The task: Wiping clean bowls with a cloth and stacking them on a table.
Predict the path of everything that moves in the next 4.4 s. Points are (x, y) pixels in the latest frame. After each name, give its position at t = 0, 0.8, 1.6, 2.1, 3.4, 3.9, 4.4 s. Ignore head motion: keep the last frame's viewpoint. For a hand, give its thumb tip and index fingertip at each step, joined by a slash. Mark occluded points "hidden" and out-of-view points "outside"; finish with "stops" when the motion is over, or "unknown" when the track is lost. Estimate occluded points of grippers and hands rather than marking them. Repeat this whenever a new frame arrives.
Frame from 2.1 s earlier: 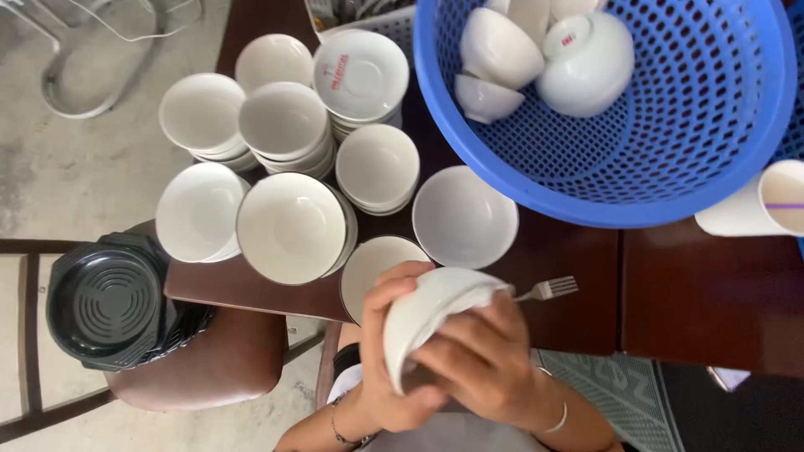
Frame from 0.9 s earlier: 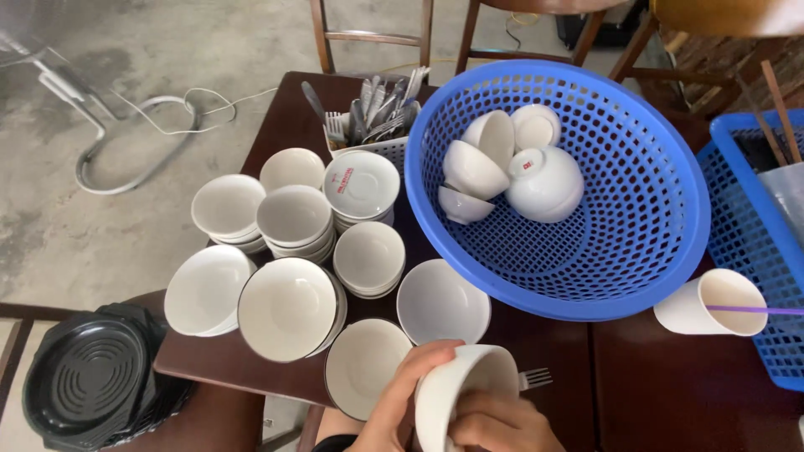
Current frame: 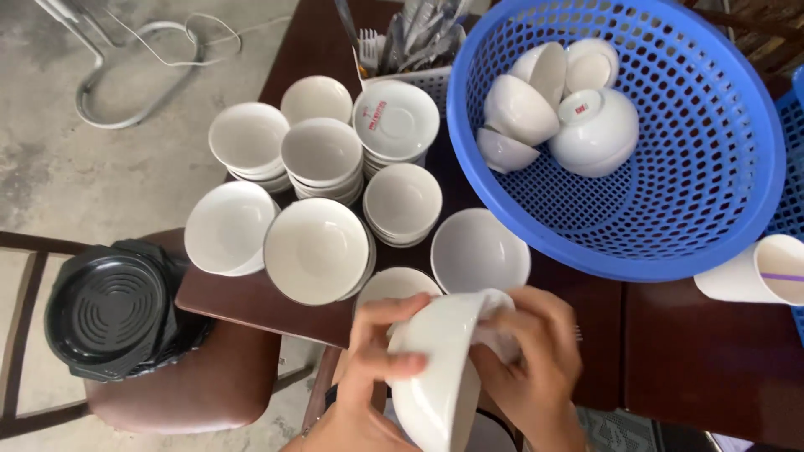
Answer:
cream white bowl: (440, 367) (432, 364) (431, 358) (412, 358) (439, 397) (411, 376) (434, 347)
white wiping cloth: (495, 324) (453, 397) (439, 413) (450, 380) (453, 376) (481, 391) (509, 404)
left hand: (462, 451)/(420, 355) (420, 444)/(432, 294) (373, 379)/(432, 284) (438, 432)/(411, 318) (385, 411)/(415, 388) (347, 317)/(365, 360) (452, 413)/(414, 398)
right hand: (466, 333)/(495, 306) (453, 400)/(433, 365) (444, 417)/(436, 391) (424, 442)/(404, 412) (471, 433)/(460, 421) unknown

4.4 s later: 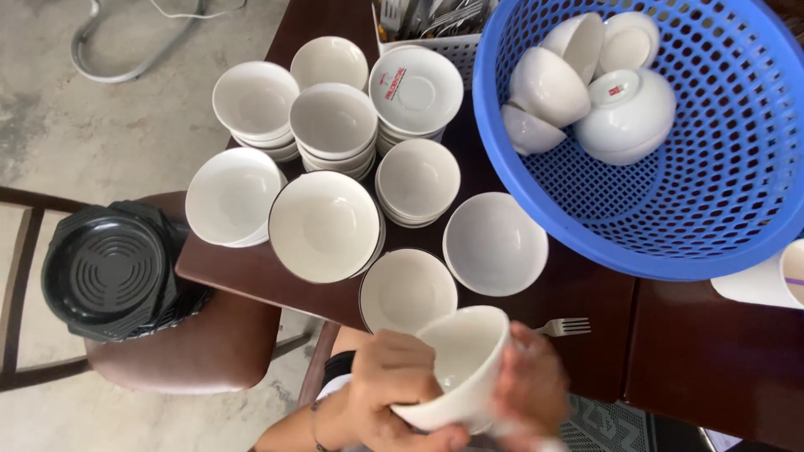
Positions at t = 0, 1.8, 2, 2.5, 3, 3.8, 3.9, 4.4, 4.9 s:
cream white bowl: (455, 367) (389, 315) stops
pale bluish-white bowl: (624, 116) hidden (731, 211) (424, 367) (427, 375) (404, 341) (408, 356) (430, 386) (454, 389)
white wiping cloth: (521, 421) hidden (750, 327) (539, 416) (627, 401) (437, 352) (453, 350) (522, 340) (503, 439)
left hand: (463, 432)/(421, 410) (439, 373)/(446, 352) (450, 378)/(447, 358) (440, 439)/(371, 300) outside/(423, 287) (432, 435)/(413, 264) (434, 445)/(429, 274) outside/(465, 297) outside/(462, 319)

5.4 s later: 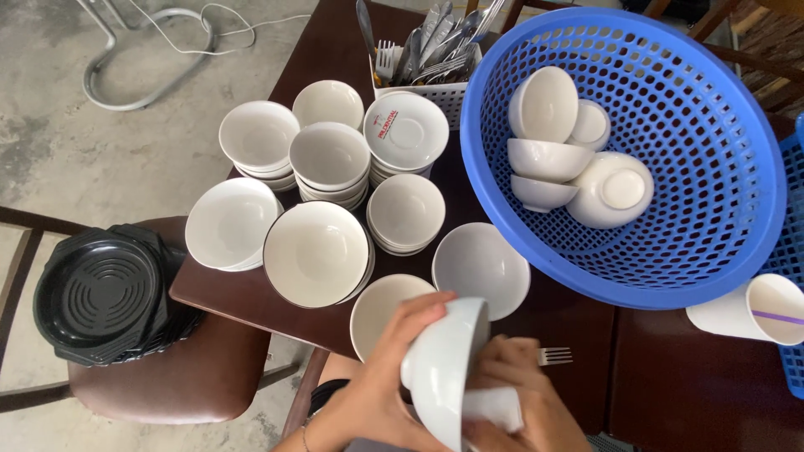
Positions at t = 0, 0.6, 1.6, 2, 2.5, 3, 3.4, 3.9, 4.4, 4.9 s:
pale bluish-white bowl: (445, 369) (441, 367) (436, 363) (457, 371) (408, 340) (451, 383) (436, 370) (420, 341) (410, 358) (400, 371)
white wiping cloth: (492, 407) (479, 414) (473, 370) (477, 397) (444, 422) (556, 364) (601, 339) (407, 384) (404, 412) (478, 378)
left hand: outside/(443, 306) (455, 450)/(440, 304) (464, 432)/(430, 308) (471, 443)/(458, 311) (433, 428)/(365, 282) (411, 434)/(428, 345) (419, 422)/(421, 378) (414, 395)/(407, 368) (402, 411)/(393, 377) (357, 398)/(375, 347)
right hand: (465, 423)/(464, 387) (448, 395)/(464, 379) (464, 375)/(467, 339) (439, 414)/(450, 398) (421, 417)/(407, 387) (547, 387)/(514, 379) (581, 386)/(575, 331) (415, 399)/(420, 406) (410, 409)/(402, 371) (423, 402)/(436, 401)

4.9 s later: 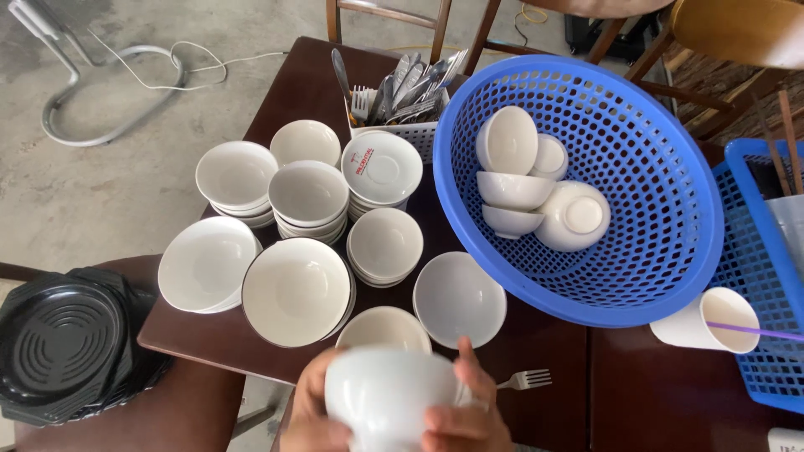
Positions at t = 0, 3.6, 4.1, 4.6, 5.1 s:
pale bluish-white bowl: (392, 397) (400, 390) (392, 395) (385, 400) (362, 392)
white wiping cloth: (467, 399) (460, 397) (458, 425) (450, 422) (441, 418)
left hand: (350, 427)/(366, 375) (341, 410)/(367, 392) unknown
right hand: (415, 428)/(429, 424) (396, 397)/(423, 415) (450, 416)/(469, 418) (421, 444)/(426, 434) (418, 399)/(419, 379)

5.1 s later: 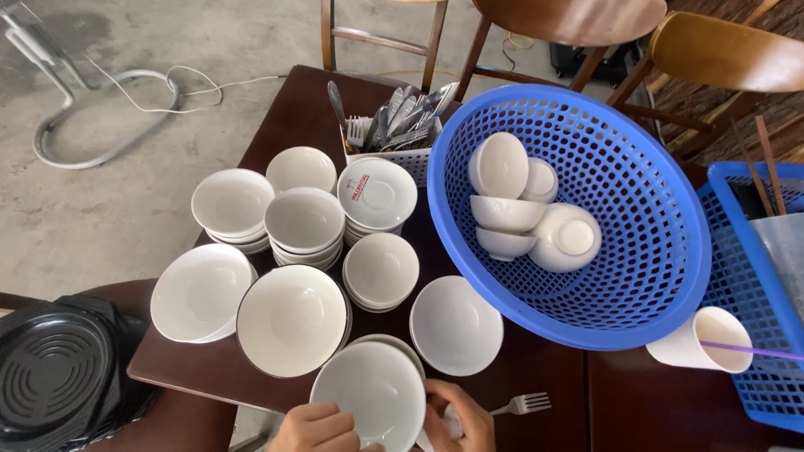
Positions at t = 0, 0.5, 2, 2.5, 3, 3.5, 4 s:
cream white bowl: (382, 347) hidden (493, 400) (588, 383) (588, 373) (589, 358) (589, 358)
pale bluish-white bowl: (368, 399) (372, 386) (530, 422) (629, 392) (615, 373) (613, 359) (613, 359)
glossy ivory bowl: (565, 237) (565, 237) (565, 237) (565, 237) (565, 237) (565, 237) (559, 220)
dark-rimmed cream bowl: hidden hidden (479, 405) (571, 388) (570, 373) (570, 355) (570, 355)
white wiping cloth: (446, 424) (435, 423) hidden hidden (609, 439) (663, 431) (553, 204)
left hand: (373, 437)/(335, 448) (346, 422)/(350, 406) (467, 450)/(467, 434) (589, 438)/(606, 354) (580, 421)/(583, 320) (579, 405)/(568, 314) (588, 414)/(549, 316)
right hand: (423, 405)/(424, 385) (435, 402)/(427, 368) unknown

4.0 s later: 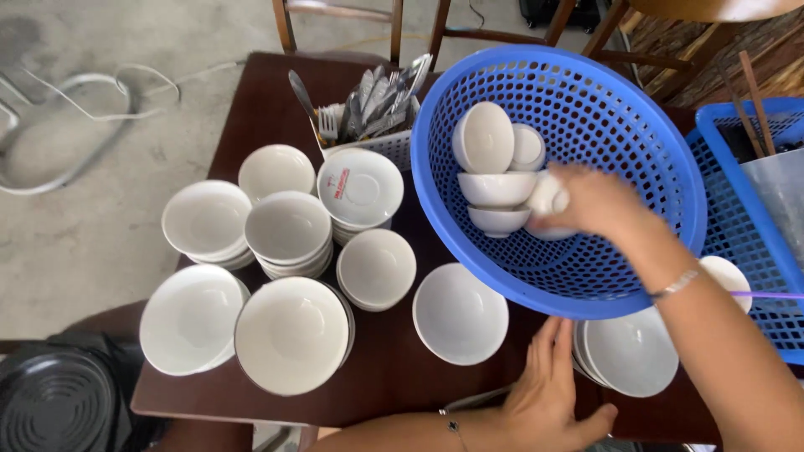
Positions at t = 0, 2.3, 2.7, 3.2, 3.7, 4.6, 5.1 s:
glossy ivory bowl: (555, 211) (576, 280) (567, 272) (586, 276) (566, 263) (538, 237) (534, 243)
white wiping cloth: (548, 195) (666, 307) (646, 326) (640, 331) (620, 251) (553, 232) (561, 268)
left hand: (609, 412)/(558, 316) (588, 324)/(543, 236) (583, 314)/(541, 227) (572, 305)/(572, 228) (563, 297)/(546, 207) (519, 260)/(499, 187) (524, 267)/(502, 197)
right hand: (529, 226)/(547, 169) (700, 337)/(692, 313) (626, 343)/(618, 290) (614, 324)/(617, 291) (594, 259)/(613, 222) (586, 323)/(549, 271) (581, 300)/(546, 213)

